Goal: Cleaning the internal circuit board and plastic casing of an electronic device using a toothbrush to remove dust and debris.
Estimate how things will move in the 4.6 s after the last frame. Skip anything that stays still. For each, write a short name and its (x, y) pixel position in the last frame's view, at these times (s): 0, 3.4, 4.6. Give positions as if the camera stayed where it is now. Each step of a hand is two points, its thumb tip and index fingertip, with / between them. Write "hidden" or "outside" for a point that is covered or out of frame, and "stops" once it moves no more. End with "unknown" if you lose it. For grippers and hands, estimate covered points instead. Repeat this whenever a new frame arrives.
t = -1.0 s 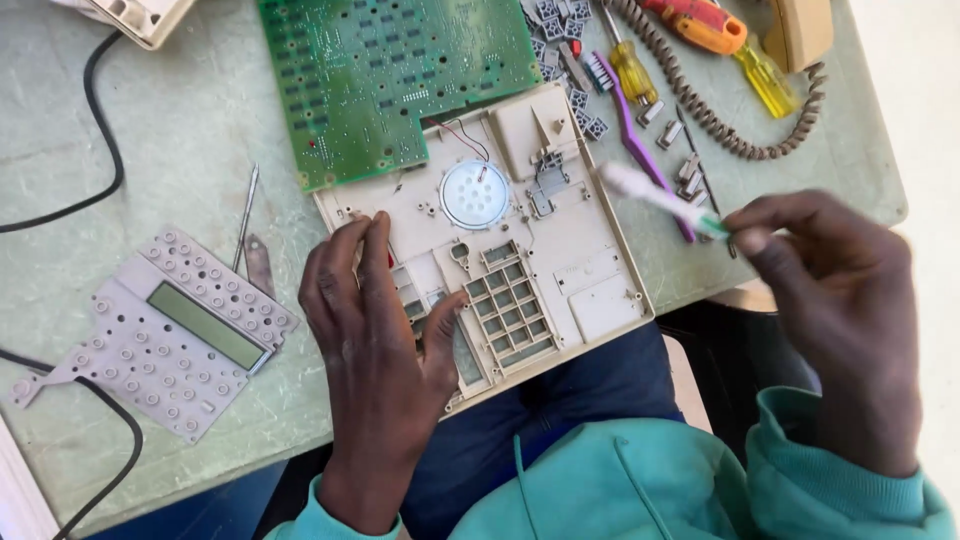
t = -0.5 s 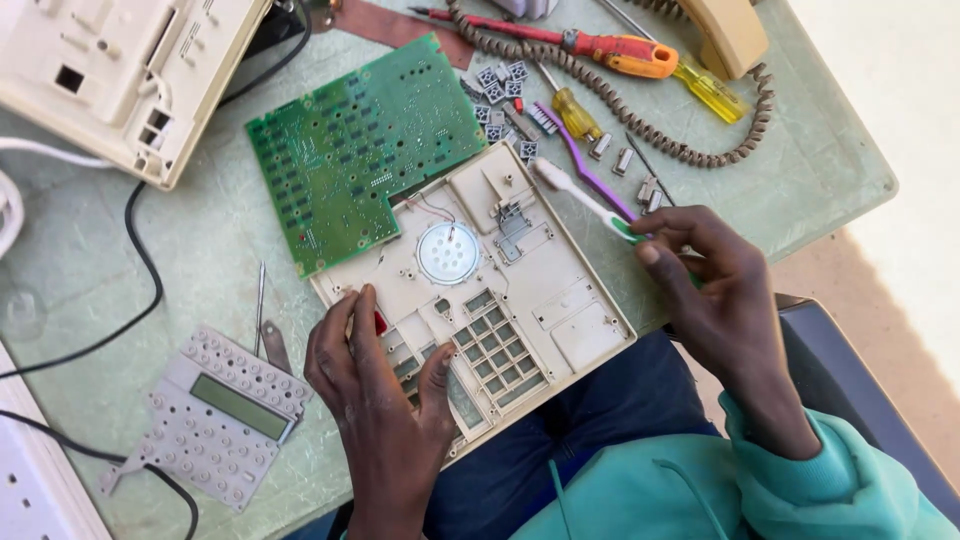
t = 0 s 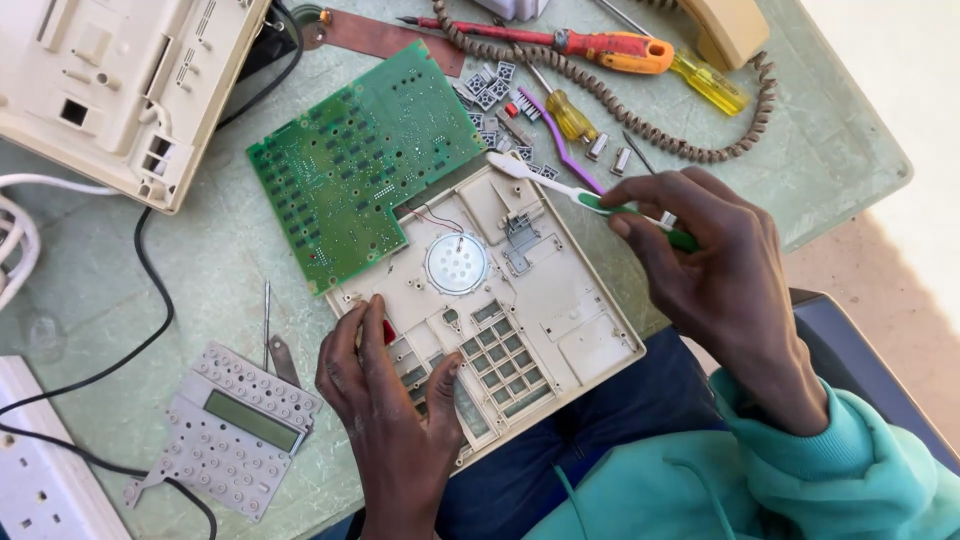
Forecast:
white and green toothbrush: (590, 199) (582, 102) (615, 176)
right hand: (612, 221)/(609, 205) (595, 91)/(575, 91) (626, 171)/(625, 148)

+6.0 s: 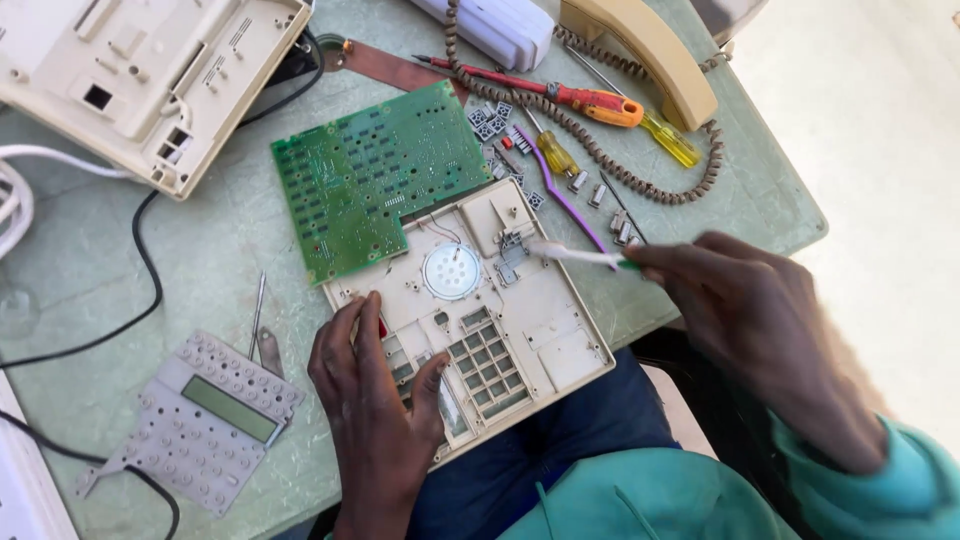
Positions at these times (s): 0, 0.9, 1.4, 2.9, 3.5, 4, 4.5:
white and green toothbrush: (618, 261) (576, 214) (605, 215) (687, 268) (598, 328) (586, 341) (589, 360)
left hand: (439, 354)/(375, 300) (439, 355)/(373, 304) (440, 355)/(375, 304) (352, 447)/(352, 425) (442, 355)/(373, 306) stops
right hand: (656, 275)/(633, 246) (598, 192)/(579, 187) (629, 208)/(618, 191) (699, 271)/(685, 250) (631, 373)/(597, 333) (605, 383)/(583, 350) (610, 414)/(582, 368)

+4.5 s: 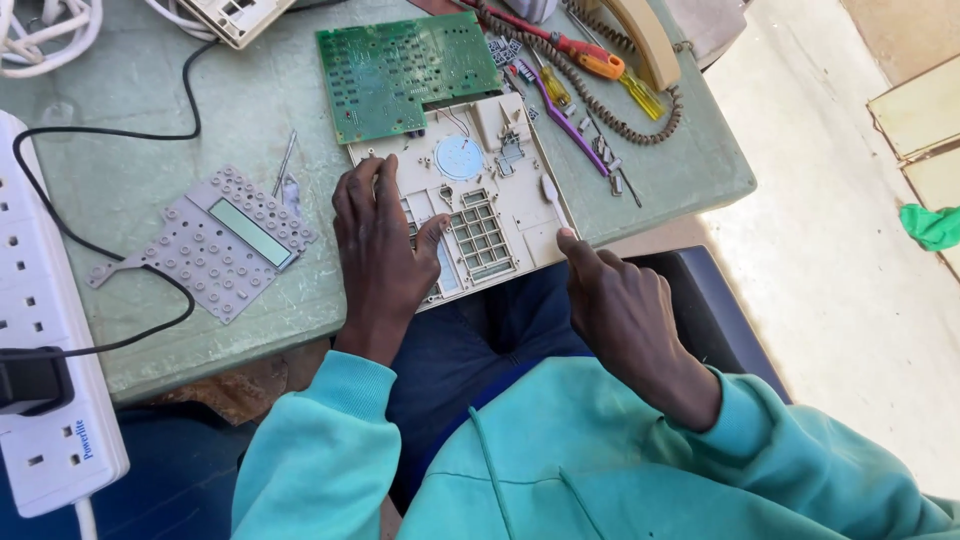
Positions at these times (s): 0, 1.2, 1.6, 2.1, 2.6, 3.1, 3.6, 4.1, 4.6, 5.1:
white and green toothbrush: (567, 228) (562, 197) (545, 182) (617, 221) (590, 256) (611, 209) (560, 251) (590, 232) (604, 169) (593, 179)
left hand: (448, 215)/(393, 162) (448, 215)/(393, 164) (447, 216)/(391, 167) (441, 217)/(390, 167) (441, 217)/(390, 165) (534, 264)/(475, 183) (539, 270)/(486, 192) (543, 273)/(487, 192) (543, 277)/(487, 194) (551, 275)/(490, 190)
right hand: (580, 271)/(560, 240) (579, 230)/(562, 213) (552, 219)/(542, 196) (642, 249)/(612, 225) (611, 302)/(589, 259) (633, 252)/(613, 206) (589, 295)/(560, 246) (621, 272)/(587, 231) (636, 160)/(603, 154) (626, 167)/(594, 165)

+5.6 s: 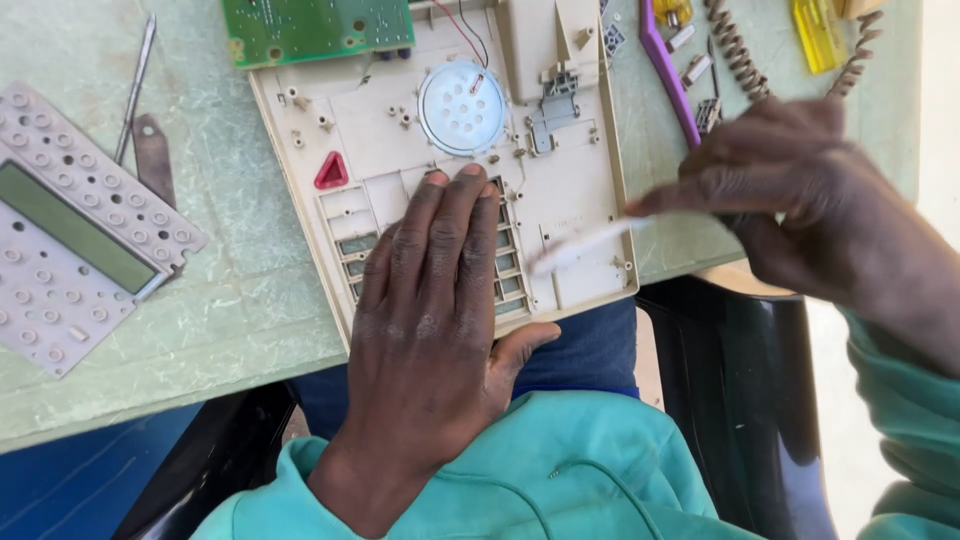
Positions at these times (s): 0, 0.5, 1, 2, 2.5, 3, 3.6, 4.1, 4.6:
white and green toothbrush: (636, 220) (659, 242) (701, 253) (662, 272) (660, 269) (650, 283) (633, 284) (627, 280) (585, 303)
left hand: (565, 330)/(490, 193) (560, 340)/(484, 202) (555, 337)/(472, 201) (560, 332)/(473, 194) (561, 338)/(477, 199) (565, 331)/(485, 195) (557, 334)/(481, 197) (442, 377)/(417, 240) (444, 361)/(419, 241)
right hand: (708, 185)/(641, 205) (745, 186)/(654, 228) (758, 240)/(703, 232) (699, 271)/(653, 265) (708, 256)/(658, 257) (716, 282)/(655, 271) (692, 277)/(632, 280) (663, 271)/(618, 272) (642, 281)/(583, 294)

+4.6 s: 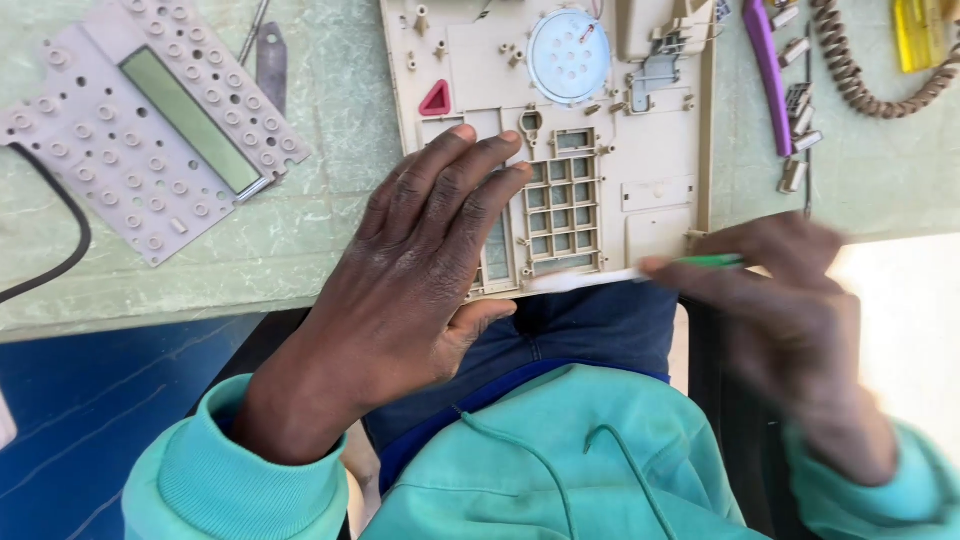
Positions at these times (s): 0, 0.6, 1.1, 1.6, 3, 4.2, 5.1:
white and green toothbrush: (660, 268) (792, 268) (828, 268) (658, 224) (650, 229) (629, 155) (532, 286)
left hand: (515, 309)/(525, 176) (522, 317)/(521, 168) (490, 224)/(529, 148) (526, 318)/(529, 151) (507, 302)/(496, 156) (506, 309)/(485, 121) (509, 304)/(467, 113)

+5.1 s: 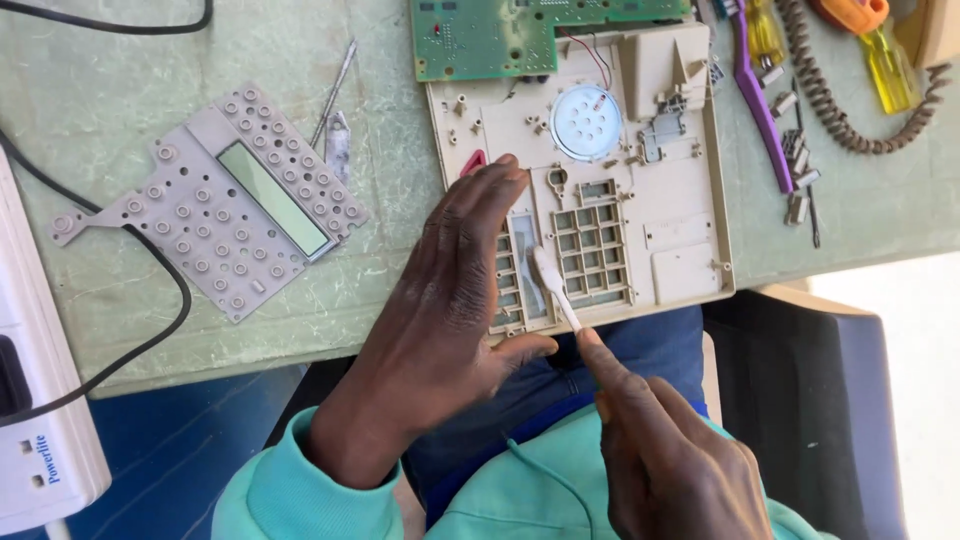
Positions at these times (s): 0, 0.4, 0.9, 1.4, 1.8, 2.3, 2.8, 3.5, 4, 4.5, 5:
white and green toothbrush: (579, 330) (593, 312) (582, 246) (575, 228) (620, 240) (594, 238) (594, 244) (631, 353) (629, 313) (666, 350) (601, 302)
right hand: (623, 401)/(592, 323) (616, 389)/(593, 307) (600, 322)/(580, 250) (609, 319)/(584, 252) (640, 317)/(616, 254) (601, 324)/(592, 261) (605, 327)/(594, 262) (650, 389)/(627, 327) (635, 367)/(626, 315) (671, 418)/(643, 361) (607, 345)/(599, 295)

